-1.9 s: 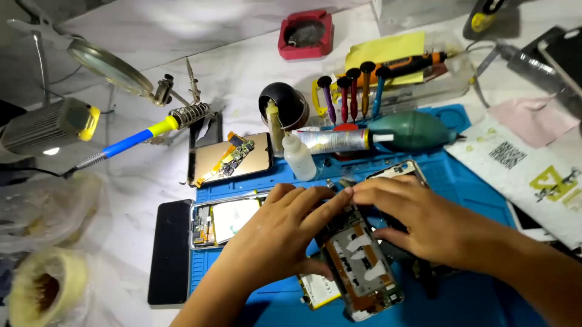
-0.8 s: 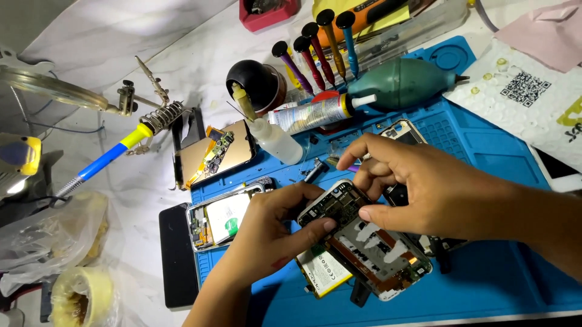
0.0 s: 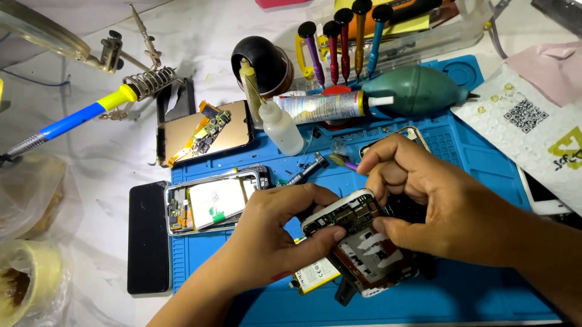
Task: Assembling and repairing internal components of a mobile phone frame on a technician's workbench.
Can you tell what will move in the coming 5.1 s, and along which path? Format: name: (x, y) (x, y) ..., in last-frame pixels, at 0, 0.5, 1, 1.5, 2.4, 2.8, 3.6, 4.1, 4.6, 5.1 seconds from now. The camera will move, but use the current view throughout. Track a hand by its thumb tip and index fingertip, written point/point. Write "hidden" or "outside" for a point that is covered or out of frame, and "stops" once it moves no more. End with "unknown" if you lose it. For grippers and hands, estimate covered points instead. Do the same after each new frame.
opened white phone frame with circuit board: (361, 243) (357, 239) (358, 240) (357, 239) (345, 237) (340, 237) (341, 236) (333, 255) (275, 248) (278, 244)
left hand: (340, 231)/(339, 214) (343, 234)/(335, 217) (344, 237)/(339, 219) (344, 237)/(342, 214) (364, 236)/(346, 219) (351, 246)/(347, 234) (349, 232)/(341, 220) (345, 243)/(332, 229) (267, 219)/(258, 203) (275, 221)/(261, 208)
right hand: (379, 229)/(363, 180) (382, 233)/(369, 206) (374, 231)/(373, 210) (382, 233)/(375, 208) (378, 235)/(368, 206) (378, 248)/(374, 216) (375, 230)/(367, 200) (366, 238)/(361, 208) (332, 273)/(333, 285) (346, 258)/(333, 264)

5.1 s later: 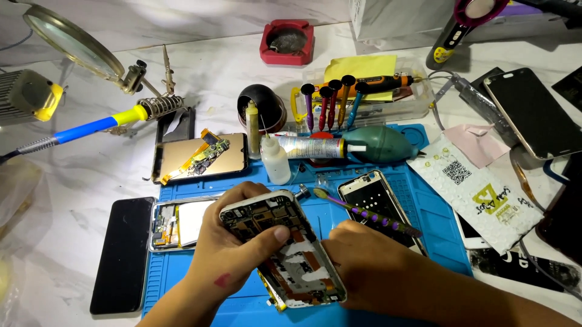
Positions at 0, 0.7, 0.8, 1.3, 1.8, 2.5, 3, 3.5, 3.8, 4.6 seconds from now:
opened white phone frame with circuit board: (286, 250) (321, 282) (321, 282) (297, 278) (301, 284) (321, 274) (329, 265) (334, 257) (334, 261) (354, 259)
loose yellow-edged phone battery: (273, 293) (321, 219) (316, 223) (304, 224) stops
black utility knife: hidden hidden hidden (347, 218) (400, 177) (414, 188) stops
left hand: (287, 229)/(271, 220) (316, 257)/(319, 243) (312, 256)/(325, 246) (286, 240)/(288, 243) (290, 249)/(295, 250) (290, 247)/(297, 243) (292, 222)/(308, 205) (304, 225)/(307, 198) (308, 228)/(307, 211) (328, 252)/(320, 247)
right hand: (327, 277)/(317, 282) (354, 242)/(337, 226) (349, 241)/(336, 234) (360, 230)/(341, 213) (406, 189)/(403, 160) (344, 256)/(339, 247) (348, 243)/(352, 256) (346, 236)/(344, 250) (348, 238)/(340, 249) (354, 247)/(355, 238)

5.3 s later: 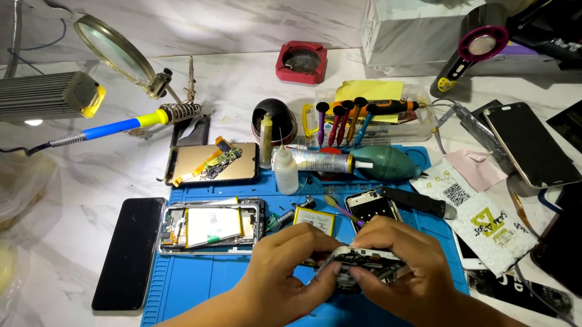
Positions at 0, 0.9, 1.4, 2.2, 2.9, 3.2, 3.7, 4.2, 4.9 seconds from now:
opened white phone frame with circuit board: (358, 268) (361, 277) (363, 278) (367, 279) (372, 280) (370, 282) (365, 280) stops
left hand: (338, 264)/(337, 249) (344, 277)/(338, 271) (344, 278)/(347, 270) (345, 288)/(350, 275) (347, 284)/(349, 273) (348, 283)/(346, 274) (349, 273)/(346, 257) stops
right hand: (350, 266)/(354, 250) (350, 280)/(356, 269) (352, 280)/(353, 269) (361, 283)/(356, 272) (356, 283)/(357, 271) (353, 285)/(355, 273) (362, 271)/(363, 254) (360, 266)/(361, 252) (363, 265)/(362, 252)

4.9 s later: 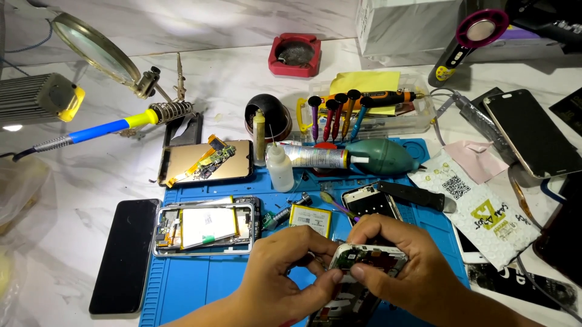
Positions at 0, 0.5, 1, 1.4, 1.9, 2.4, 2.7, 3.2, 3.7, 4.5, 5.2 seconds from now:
opened white phone frame with circuit board: (356, 282) (357, 280) (358, 279) (363, 277) (362, 294) (368, 288) (361, 294) (360, 286) (357, 286) (353, 288) (342, 266)
left hand: (342, 272)/(340, 256) (341, 273)/(337, 260) (338, 273)/(338, 262) (344, 281)/(344, 266) (353, 284)/(345, 298) (354, 290)/(351, 279) (353, 298)/(352, 290) (339, 285)/(336, 273) (336, 283)/(334, 267) (334, 278)/(329, 267) (319, 267)/(316, 262)
right hand: (358, 264)/(357, 250) (354, 268)/(357, 258) (354, 271)/(357, 258) (350, 275)/(357, 264) (357, 281)/(364, 284) (359, 285)/(363, 275) (358, 289)/(360, 284) (474, 174)/(461, 153) (559, 113)/(541, 102) (450, 193)/(462, 147) (326, 266)/(328, 247)

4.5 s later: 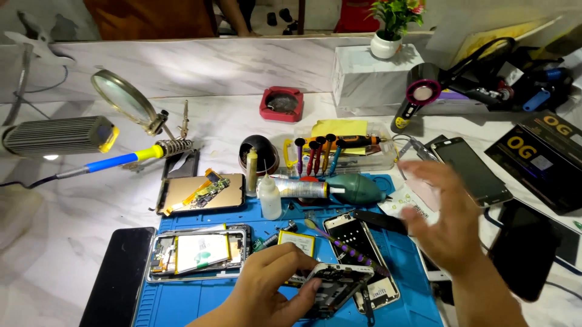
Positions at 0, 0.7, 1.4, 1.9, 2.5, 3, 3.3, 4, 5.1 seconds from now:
opened white phone frame with circuit board: (335, 286) (326, 266) (336, 283) (337, 284) (338, 288) (339, 282) (335, 276) (334, 279) (337, 283)
left hand: (319, 278)/(315, 271) (307, 267)/(304, 264) (312, 284)/(318, 277) (316, 288)/(322, 278) (318, 289)/(321, 283) (319, 285)/(313, 285) (314, 277)/(312, 273) (313, 287)/(314, 275) (315, 285)/(319, 278)
right hand: (404, 206)/(409, 173) (313, 268)/(314, 252) (320, 288)/(328, 267) (324, 287)/(330, 266) (327, 292)/(337, 267) (326, 283)/(343, 264) (325, 275)/(340, 249) (323, 281)/(336, 250) (330, 283)/(337, 252)

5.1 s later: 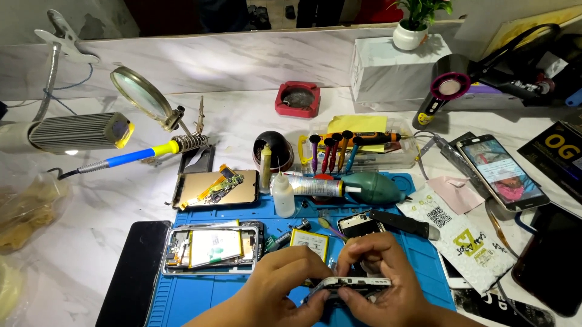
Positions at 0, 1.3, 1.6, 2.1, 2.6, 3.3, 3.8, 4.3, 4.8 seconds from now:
opened white phone frame with circuit board: (350, 287) (349, 279) (350, 278) (351, 276) (346, 282) (349, 284) (350, 284) (349, 283) (345, 276)
left hand: (327, 288)/(331, 280) (318, 281)/(326, 266) (318, 279)/(325, 267) (319, 278)/(325, 267) (322, 280)/(326, 270) (325, 283)/(326, 274) (333, 289)/(327, 277) (332, 287)/(329, 277) (331, 284)/(325, 276)
right hand: (343, 286)/(351, 254) (347, 273)/(362, 237) (345, 270)/(364, 236) (348, 271)/(361, 233) (338, 283)/(352, 246) (342, 284)/(362, 257) (342, 286)/(359, 253) (340, 287)/(367, 253) (346, 282)/(357, 258)

